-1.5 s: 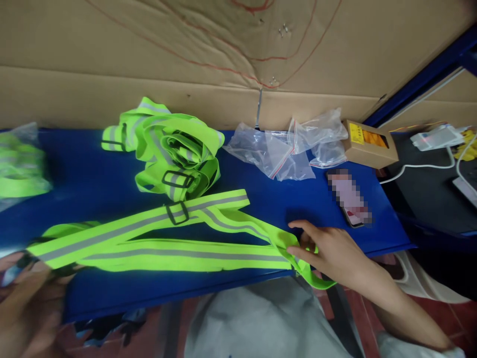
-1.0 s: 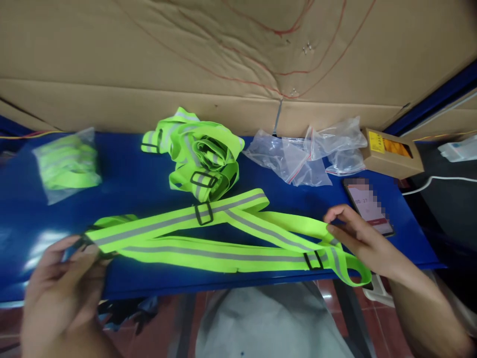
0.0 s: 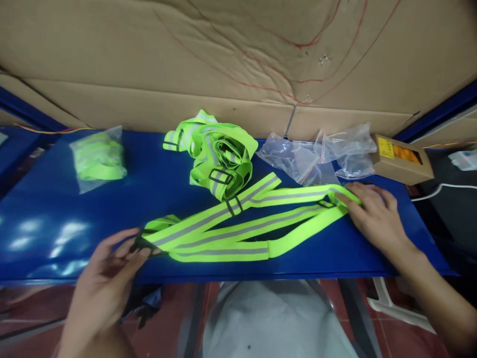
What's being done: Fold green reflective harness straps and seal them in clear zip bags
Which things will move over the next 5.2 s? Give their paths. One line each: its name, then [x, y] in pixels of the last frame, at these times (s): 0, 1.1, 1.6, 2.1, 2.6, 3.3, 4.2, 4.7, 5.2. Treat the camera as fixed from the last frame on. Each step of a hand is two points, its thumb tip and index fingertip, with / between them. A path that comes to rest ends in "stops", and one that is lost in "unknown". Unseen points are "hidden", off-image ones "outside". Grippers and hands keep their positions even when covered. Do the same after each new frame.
green reflective harness with black buckle: [242, 227] [251, 226] [248, 220] [270, 223] [271, 226] [270, 223] [277, 221] [280, 219] [282, 219]
left hand: [158, 253]/[139, 232] [164, 260]/[156, 245] [175, 280]/[168, 260] [208, 312]/[193, 274] [221, 312]/[221, 283] [221, 269]/[209, 279] [227, 258]/[218, 250] [230, 259]/[223, 258] [236, 259]/[230, 261]
right hand: [352, 210]/[334, 196] [265, 261]/[253, 208] [269, 227]/[253, 193] [236, 337]/[210, 336] [251, 314]/[236, 311] [256, 278]/[248, 279] [260, 268]/[254, 272] [258, 266]/[253, 272] [259, 253]/[263, 268]

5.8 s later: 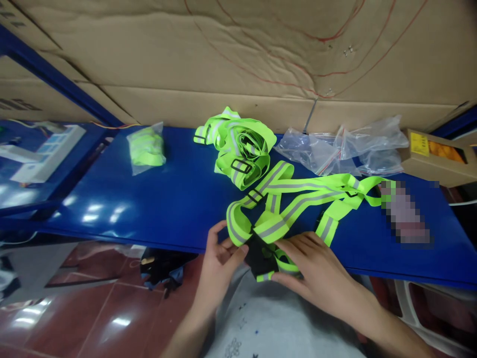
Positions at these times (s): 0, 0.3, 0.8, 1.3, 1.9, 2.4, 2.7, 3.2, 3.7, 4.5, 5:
green reflective harness with black buckle: [294, 211] [293, 233] [274, 233] [276, 221] [283, 217] [295, 214] [300, 210] [303, 208] [299, 212] [300, 202] [303, 199]
left hand: [246, 245]/[229, 223] [238, 263]/[217, 230] [204, 247]/[187, 228] unknown
right hand: [273, 279]/[270, 245] [303, 283]/[294, 259] [331, 199]/[329, 180] [355, 171]/[350, 166] [311, 148]/[308, 137] [302, 313]/[296, 313] [304, 309]/[293, 304] [315, 319]/[311, 320] [320, 321]/[310, 314] [314, 295]/[308, 294] [320, 289]/[310, 288]

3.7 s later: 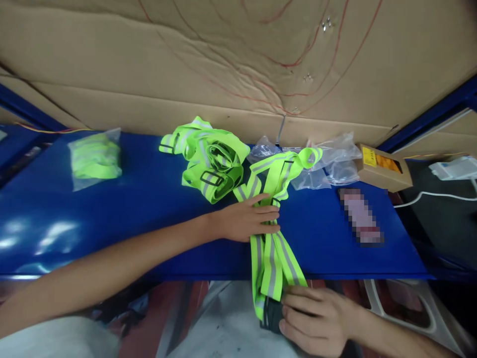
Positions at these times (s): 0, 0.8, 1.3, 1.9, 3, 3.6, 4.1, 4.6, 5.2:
green reflective harness with black buckle: [272, 224] [273, 214] [276, 210] [277, 207] [275, 208] [279, 207] [280, 204] [286, 206] [282, 222]
left hand: [257, 234]/[278, 232] [283, 252]/[300, 239] [275, 227]/[300, 233] [287, 235]/[296, 229] [289, 222]/[284, 221] [286, 219]/[287, 218] [287, 217]/[285, 217] [288, 231]/[293, 227] [258, 248]/[266, 243]
right hand: [292, 340]/[282, 333] [286, 311]/[281, 310] [292, 304]/[282, 304] [293, 269]/[282, 257] [287, 282]/[274, 274] [271, 256]/[264, 241] [267, 268]/[265, 242] [275, 249]/[278, 249] [272, 286]/[273, 264]

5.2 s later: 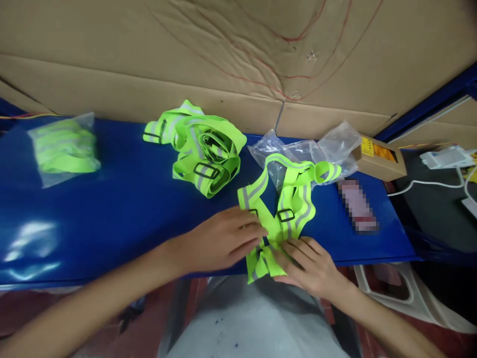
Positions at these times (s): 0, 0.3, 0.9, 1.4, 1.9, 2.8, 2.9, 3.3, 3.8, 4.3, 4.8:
green reflective harness with black buckle: [283, 214] [282, 214] [284, 212] [289, 216] [298, 212] [293, 229] [290, 229] [281, 237] [274, 231] [275, 229] [266, 221]
left hand: [261, 242]/[268, 236] [258, 287]/[263, 267] [267, 281]/[279, 275] [270, 288]/[273, 272] [265, 250]/[272, 242] [277, 273]/[291, 261] [274, 274]/[290, 263] [267, 290]/[294, 280] [285, 277]/[291, 263] [288, 268]/[289, 256] [276, 240]/[279, 237]
right hand: [274, 277]/[275, 256] [278, 284]/[277, 256] [279, 287]/[275, 255] [283, 275]/[279, 257] [278, 245]/[279, 236] [306, 231]/[300, 216] [299, 230]/[294, 213] [280, 240]/[278, 216] [278, 228]/[278, 230] [289, 280]/[285, 223] [277, 274]/[275, 235]

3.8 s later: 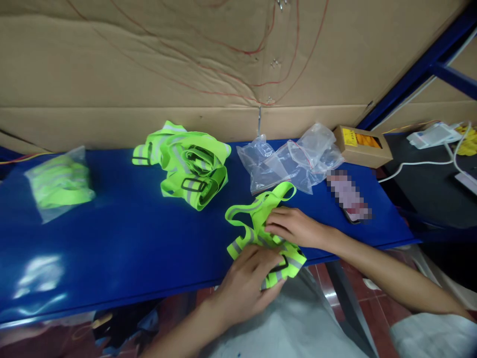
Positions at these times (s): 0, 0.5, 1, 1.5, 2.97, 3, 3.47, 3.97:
green reflective harness with black buckle: [265, 234] [265, 231] [256, 225] [254, 235] [265, 235] [263, 235] [264, 228] [260, 224]
left hand: [279, 277]/[283, 263] [281, 268]/[281, 256] [266, 242]/[271, 239] [253, 235]/[262, 214] [268, 268]/[275, 266] [268, 268]/[274, 266] [263, 268]/[269, 258] [249, 270]/[274, 272]
right hand: [267, 230]/[270, 232] [285, 280]/[275, 224] [272, 275]/[266, 237] [272, 253]/[251, 241] [296, 267]/[280, 240] [292, 272]/[277, 238] [293, 241]/[280, 239] [282, 290]/[275, 260]

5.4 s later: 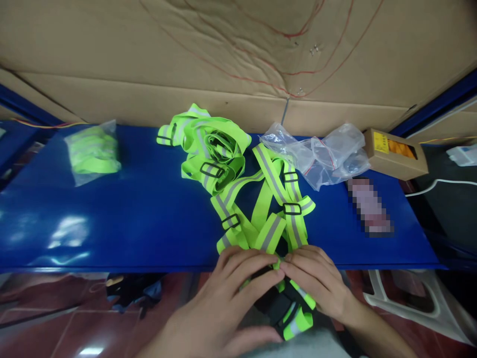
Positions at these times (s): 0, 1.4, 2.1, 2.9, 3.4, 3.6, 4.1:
green reflective harness with black buckle: [267, 229] [267, 211] [269, 208] [240, 217] [226, 221] [230, 233] [262, 232]
left hand: [279, 333]/[282, 274] [264, 258]/[270, 253] [254, 249]/[263, 232] unknown
right hand: [301, 281]/[280, 268] [282, 276]/[273, 264] [339, 264]/[337, 248] unknown

